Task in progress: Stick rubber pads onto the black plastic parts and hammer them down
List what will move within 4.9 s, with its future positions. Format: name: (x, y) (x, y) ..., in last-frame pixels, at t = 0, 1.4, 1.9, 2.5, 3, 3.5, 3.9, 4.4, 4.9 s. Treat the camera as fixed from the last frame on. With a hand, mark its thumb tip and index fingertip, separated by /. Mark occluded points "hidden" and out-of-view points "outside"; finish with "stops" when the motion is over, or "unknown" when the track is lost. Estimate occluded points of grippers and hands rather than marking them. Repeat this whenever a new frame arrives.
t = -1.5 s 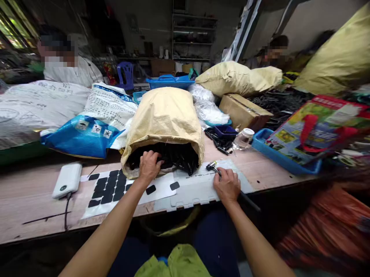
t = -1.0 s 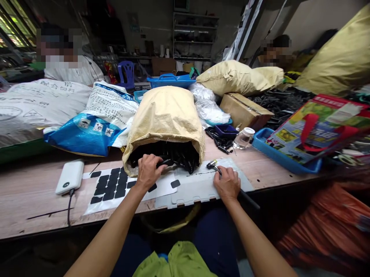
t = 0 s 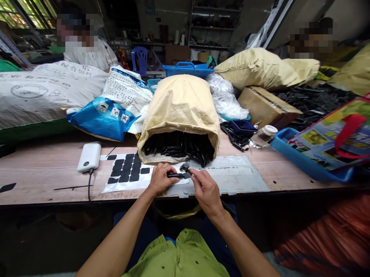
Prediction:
small hammer with black handle: (202, 186) (232, 175) (232, 176) (232, 176) (232, 176) (232, 176) (233, 176) (215, 181) (210, 183)
long black plastic part: (176, 175) (177, 175) (183, 214) hidden hidden hidden hidden hidden hidden
long black plastic part: hidden hidden hidden hidden (174, 150) (176, 155) (178, 175) stops
left hand: (178, 179)/(176, 174) (178, 178)/(176, 174) (182, 215)/(183, 215) (174, 217)/(174, 220) (179, 155)/(177, 149) (176, 158)/(174, 156) (179, 177)/(178, 173) stops
right hand: (195, 176)/(189, 169) (218, 173)/(214, 171) (217, 170)/(216, 173) (217, 171)/(217, 173) (217, 171)/(217, 173) (217, 171)/(217, 173) (217, 175)/(216, 173) (200, 174)/(193, 168) (191, 174)/(184, 167)

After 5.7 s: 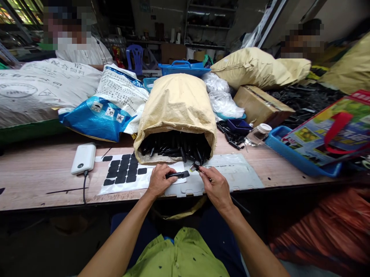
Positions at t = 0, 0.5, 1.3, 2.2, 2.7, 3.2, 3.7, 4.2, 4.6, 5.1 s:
small hammer with black handle: (219, 187) (223, 188) (211, 187) (219, 188) (212, 186) (215, 185) (221, 177) (224, 176) stops
long black plastic part: (175, 175) (174, 175) (175, 175) (174, 173) (174, 174) (175, 174) (172, 172) (173, 173) (176, 211) hidden
left hand: (176, 177)/(176, 173) (175, 176)/(176, 173) (174, 177)/(175, 174) (174, 173)/(176, 171) (174, 172)/(177, 171) (174, 171)/(177, 172) (171, 168)/(176, 170) (172, 170)/(177, 172) (175, 209)/(178, 215) (178, 211)/(181, 206)
right hand: (203, 173)/(198, 167) (206, 173)/(201, 168) (193, 172)/(188, 166) (203, 173)/(198, 167) (197, 172)/(192, 165) (199, 173)/(194, 166) (208, 177)/(202, 174) (210, 173)/(207, 173) stops

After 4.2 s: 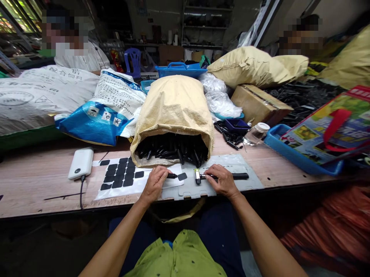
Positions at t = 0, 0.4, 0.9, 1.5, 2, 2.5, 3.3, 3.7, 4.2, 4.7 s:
small hammer with black handle: (221, 177) (221, 176) (222, 176) (222, 177) (221, 175) (222, 176) (223, 178) (217, 182) (197, 193) (209, 188)
long black plastic part: (169, 176) (174, 214) hidden hidden hidden hidden hidden hidden hidden hidden
long black plastic part: hidden hidden hidden hidden (146, 154) (174, 179) stops
left hand: (168, 173)/(173, 175) (173, 212)/(176, 218) (176, 214)/(179, 209) (188, 164)/(186, 163) (151, 152)/(147, 154) (175, 181)/(172, 179) stops
right hand: (207, 175)/(205, 174) (207, 175)/(205, 175) (207, 175)/(205, 176) (207, 175)/(206, 176) (207, 175)/(206, 176) (206, 175)/(206, 176) (212, 177)/(211, 176) (209, 176)/(204, 169) (188, 184)/(180, 176) (199, 180)/(194, 172)

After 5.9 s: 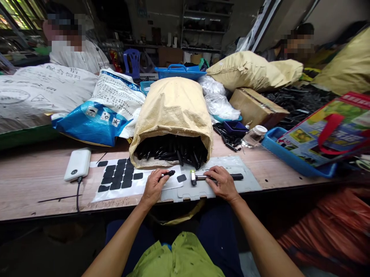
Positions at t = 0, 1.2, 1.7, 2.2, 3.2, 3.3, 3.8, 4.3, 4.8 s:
small hammer with black handle: (217, 178) (216, 177) (216, 177) (216, 177) (217, 178) (216, 177) (201, 186) (205, 190) (223, 177)
long black plastic part: (167, 174) (176, 215) hidden hidden hidden hidden hidden hidden hidden
long black plastic part: hidden hidden hidden (177, 155) (172, 180) stops
left hand: (167, 175)/(170, 172) (175, 217)/(179, 213) (194, 223)/(199, 212) (184, 156)/(177, 161) (174, 182)/(174, 179) stops
right hand: (208, 178)/(204, 175) (208, 178)/(205, 175) (208, 179)/(205, 175) (208, 179)/(205, 175) (208, 177)/(206, 176) (207, 176)/(204, 174) (191, 182)/(184, 175) (196, 184)/(187, 176) (216, 177)/(210, 175)

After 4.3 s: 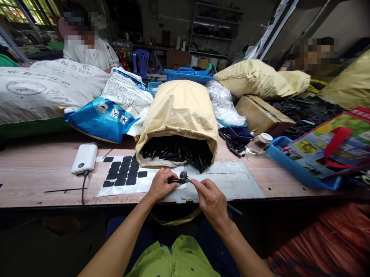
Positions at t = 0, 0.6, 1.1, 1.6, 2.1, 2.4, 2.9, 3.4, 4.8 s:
small hammer with black handle: (209, 193) (227, 182) (228, 181) (226, 180) (227, 181) (227, 181) (227, 180) (227, 181) (219, 185)
long black plastic part: (176, 181) (176, 181) (186, 225) hidden hidden hidden hidden hidden hidden
long black plastic part: hidden hidden hidden hidden hidden hidden (175, 161) (175, 180) (171, 175)
left hand: (178, 184)/(178, 180) (178, 183)/(178, 180) (185, 226)/(189, 224) (175, 212)/(175, 204) (179, 167)/(181, 162) (178, 162)/(176, 159) (175, 163)/(175, 160) (176, 184)/(177, 179) (172, 177)/(172, 172)
right hand: (200, 187)/(192, 178) (219, 182)/(214, 179) (219, 181)/(214, 176) (219, 181)/(215, 176) (219, 181)/(215, 177) (219, 181)/(215, 177) (218, 181)/(216, 177) (217, 180)/(214, 176) (209, 180)/(203, 176)

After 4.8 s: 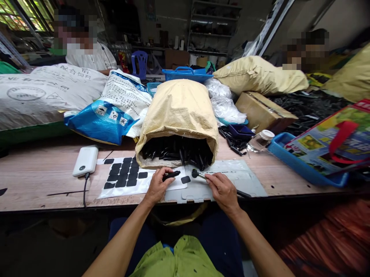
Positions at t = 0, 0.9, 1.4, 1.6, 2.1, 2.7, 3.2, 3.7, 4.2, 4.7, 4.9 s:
small hammer with black handle: (220, 184) (218, 183) (219, 183) (219, 183) (219, 183) (219, 183) (219, 183) (205, 189) (212, 191) (220, 183) (220, 184)
long black plastic part: (171, 175) (176, 194) hidden hidden hidden hidden hidden hidden hidden hidden hidden
long black plastic part: hidden hidden hidden hidden (181, 156) (175, 178) (176, 179) (177, 178) (177, 179) (170, 173) (169, 173)
left hand: (173, 177)/(173, 172) (178, 197)/(180, 192) unknown
right hand: (210, 180)/(204, 175) (208, 182)/(205, 178) (209, 182)/(206, 178) (208, 182)/(206, 178) (209, 182)/(206, 178) (208, 182)/(206, 178) (208, 181)/(205, 178) (195, 183)/(188, 175) (202, 183)/(196, 176) (209, 181)/(205, 177) (208, 181)/(205, 177)

